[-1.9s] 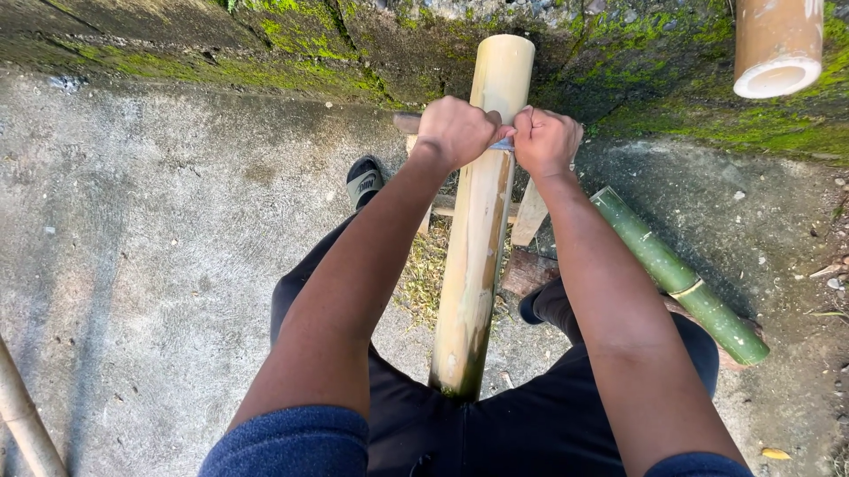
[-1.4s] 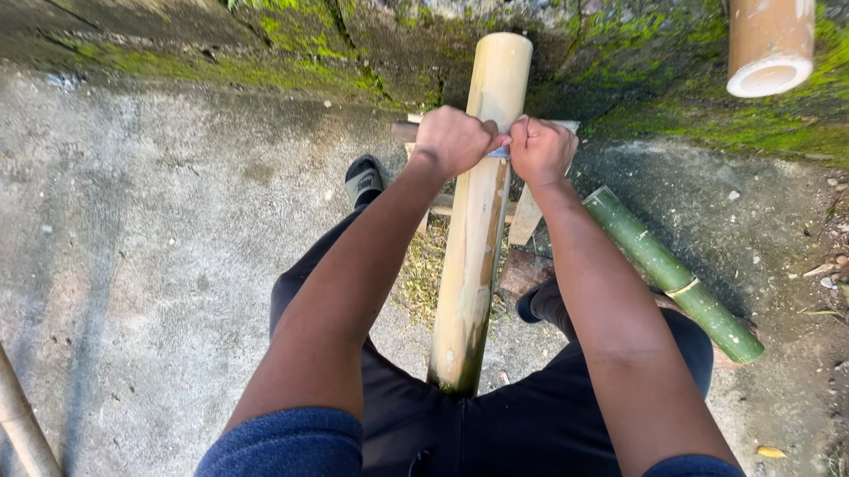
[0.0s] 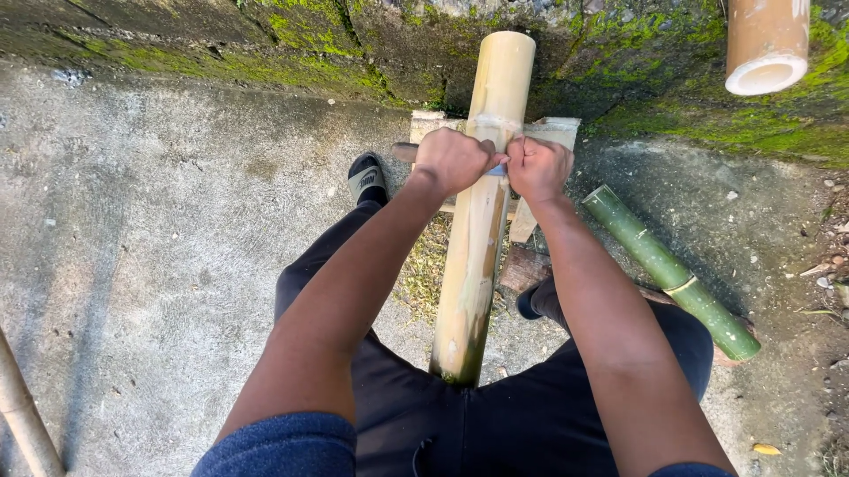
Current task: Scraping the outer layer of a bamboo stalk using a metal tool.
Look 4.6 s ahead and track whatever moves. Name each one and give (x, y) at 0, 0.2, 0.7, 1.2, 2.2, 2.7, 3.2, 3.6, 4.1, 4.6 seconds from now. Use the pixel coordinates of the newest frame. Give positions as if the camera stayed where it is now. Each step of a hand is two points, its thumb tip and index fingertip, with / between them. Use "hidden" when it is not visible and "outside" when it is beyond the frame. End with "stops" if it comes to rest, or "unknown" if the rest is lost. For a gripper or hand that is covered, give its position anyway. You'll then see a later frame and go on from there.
steel knife with dark handle: (486, 166) (484, 177) (480, 214) (473, 269) (456, 359) (456, 367) (463, 299) (453, 340) (452, 341) (450, 322)
left hand: (502, 158)/(476, 157) (500, 171)/(473, 169) (497, 210)/(468, 206) (487, 269)/(459, 263) (466, 362)/(440, 353) (465, 372)/(438, 364) (472, 301)/(446, 292) (463, 342)/(438, 335) (463, 341)/(438, 332) (459, 327)/(434, 322)
right hand: (516, 135)/(514, 153) (512, 147)/(511, 165) (509, 183)/(511, 203) (501, 243)/(499, 255) (481, 335)/(485, 350) (480, 345)/(485, 359) (490, 277)/(496, 290) (484, 318)/(487, 331) (483, 317)/(488, 331) (482, 304)/(488, 319)

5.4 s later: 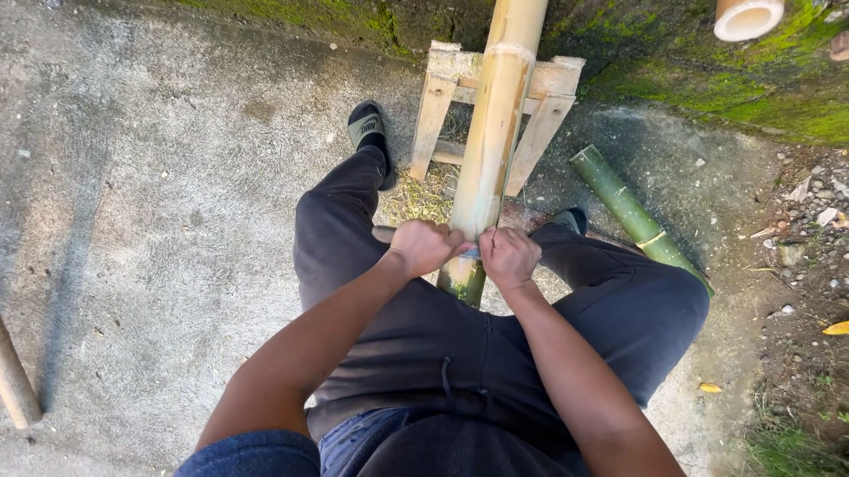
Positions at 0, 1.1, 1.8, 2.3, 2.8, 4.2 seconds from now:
steel knife with dark handle: (460, 249) (459, 251) (461, 240) (458, 259) (456, 262) (555, 109)
left hand: (470, 252)/(447, 247) (468, 247)/(446, 244) (471, 243)/(449, 239) (467, 258)/(444, 252) (463, 267)/(443, 263) (553, 132)/(552, 144)
right hand: (491, 232)/(494, 249) (487, 228)/(492, 243) (493, 222)/(497, 241) (487, 238)/(493, 254) (484, 247)/(488, 263) (546, 190)/(542, 178)

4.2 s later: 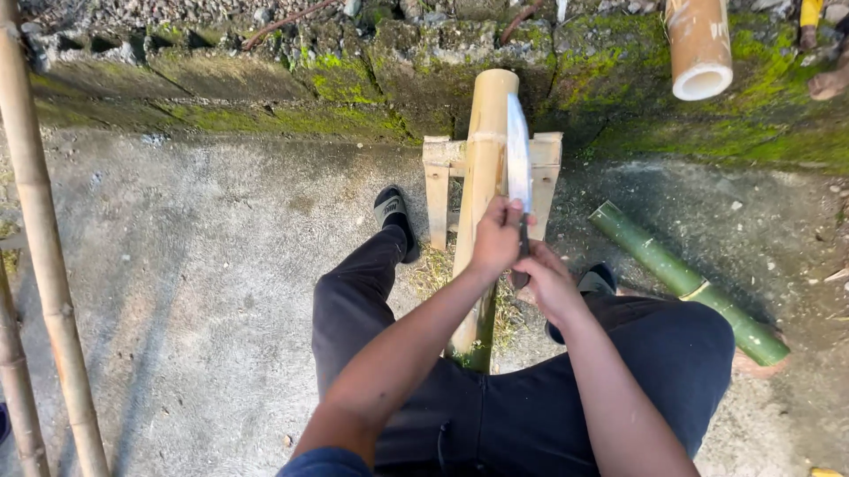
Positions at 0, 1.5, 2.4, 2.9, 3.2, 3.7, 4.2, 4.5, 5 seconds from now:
steel knife with dark handle: (519, 186) (587, 204) (554, 203) (547, 193) (569, 210) (508, 206) (486, 208) (466, 179) (501, 121)
left hand: (519, 206)/(523, 216) (501, 312)/(461, 258) (481, 213)/(472, 204) (590, 214)/(499, 157) (534, 229)/(518, 223) (497, 229)/(503, 241) (474, 224)/(456, 232) (473, 164)/(445, 169) (501, 114)/(476, 125)
right hand: (521, 259)/(518, 248) (564, 226)/(567, 234) (539, 238)/(547, 243) (539, 242)/(543, 244) (549, 227)/(546, 237) (528, 255)/(527, 250) (582, 229)/(581, 230) (562, 152)/(569, 151) (524, 97)/(527, 119)

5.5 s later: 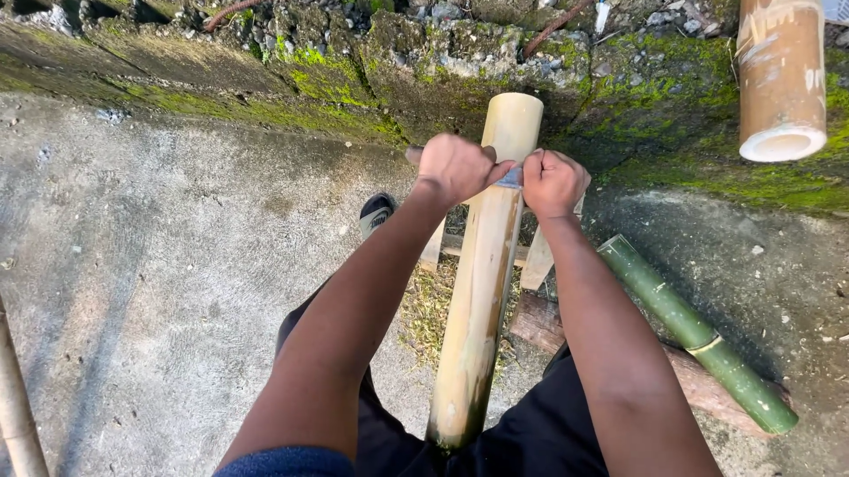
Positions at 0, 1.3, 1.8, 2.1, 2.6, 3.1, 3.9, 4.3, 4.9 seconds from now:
steel knife with dark handle: (501, 175) (496, 193) (494, 203) (494, 203) (491, 218) (485, 256) (474, 310) (473, 331) (464, 383)
left hand: (512, 166)/(477, 171) (506, 186)/(471, 190) (505, 197)/(468, 200) (506, 199)/(470, 200) (501, 213)/(467, 213) (493, 254)/(457, 254) (483, 310)/(447, 306) (481, 334)/(445, 329) (471, 390)/(433, 384)
right hand: (537, 149)/(534, 166) (528, 171)/(524, 186) (526, 181)/(524, 190) (526, 181)/(525, 192) (523, 195)/(521, 211) (513, 234)/(512, 248) (508, 287)/(507, 297) (505, 307)/(504, 316) (498, 359)/(500, 370)

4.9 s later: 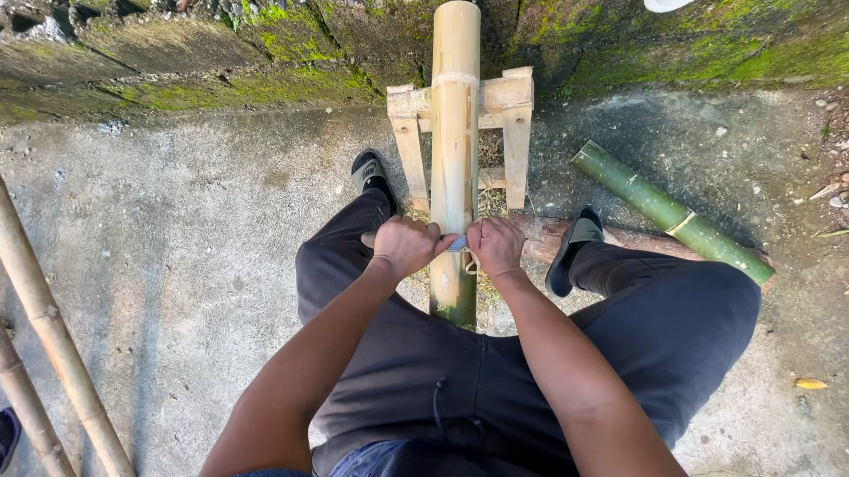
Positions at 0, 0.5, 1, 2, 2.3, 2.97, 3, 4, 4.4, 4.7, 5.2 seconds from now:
steel knife with dark handle: (450, 242) (446, 277) (446, 291) (443, 265) (437, 289) (438, 279) (438, 282) (434, 294) (433, 309) (437, 289) (439, 291)
left hand: (454, 239)/(423, 243) (452, 276)/(420, 278) (448, 290)/(419, 291) (444, 264)/(412, 269) (438, 289)/(409, 293) (436, 279)/(410, 282) (437, 279)/(410, 283) (430, 292)/(403, 292) (433, 312)/(405, 313) (434, 287)/(408, 290) (439, 286)/(413, 287)
right hand: (477, 220)/(481, 233) (472, 254)/(477, 264) (469, 269)/(475, 278) (472, 244)/(477, 251) (467, 267)/(475, 276) (466, 246)/(469, 261) (466, 249)/(470, 263) (460, 263)/(464, 271) (461, 276)/(464, 285) (467, 255)/(467, 266) (470, 260)/(473, 268)

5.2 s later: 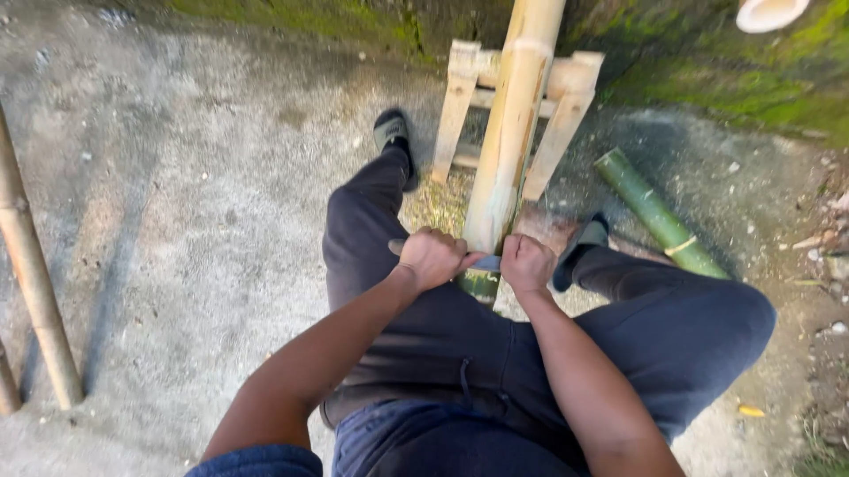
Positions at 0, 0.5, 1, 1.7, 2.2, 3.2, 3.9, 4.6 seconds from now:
steel knife with dark handle: (478, 260) (476, 260) (476, 256) (542, 133) (562, 17) (551, 4) (547, 17) outside
left hand: (481, 254)/(452, 251) (481, 255)/(451, 253) (480, 258)/(453, 255) (554, 127)/(525, 130) (581, 10)/(533, 5) (571, 1)/(524, 5) (565, 9)/(524, 14) outside
right hand: (514, 233)/(512, 243) (510, 234)/(510, 246) (508, 231)/(509, 246) (603, 87)/(606, 115) outside/(587, 34) outside/(586, 7) outside/(580, 12) outside/(588, 1)

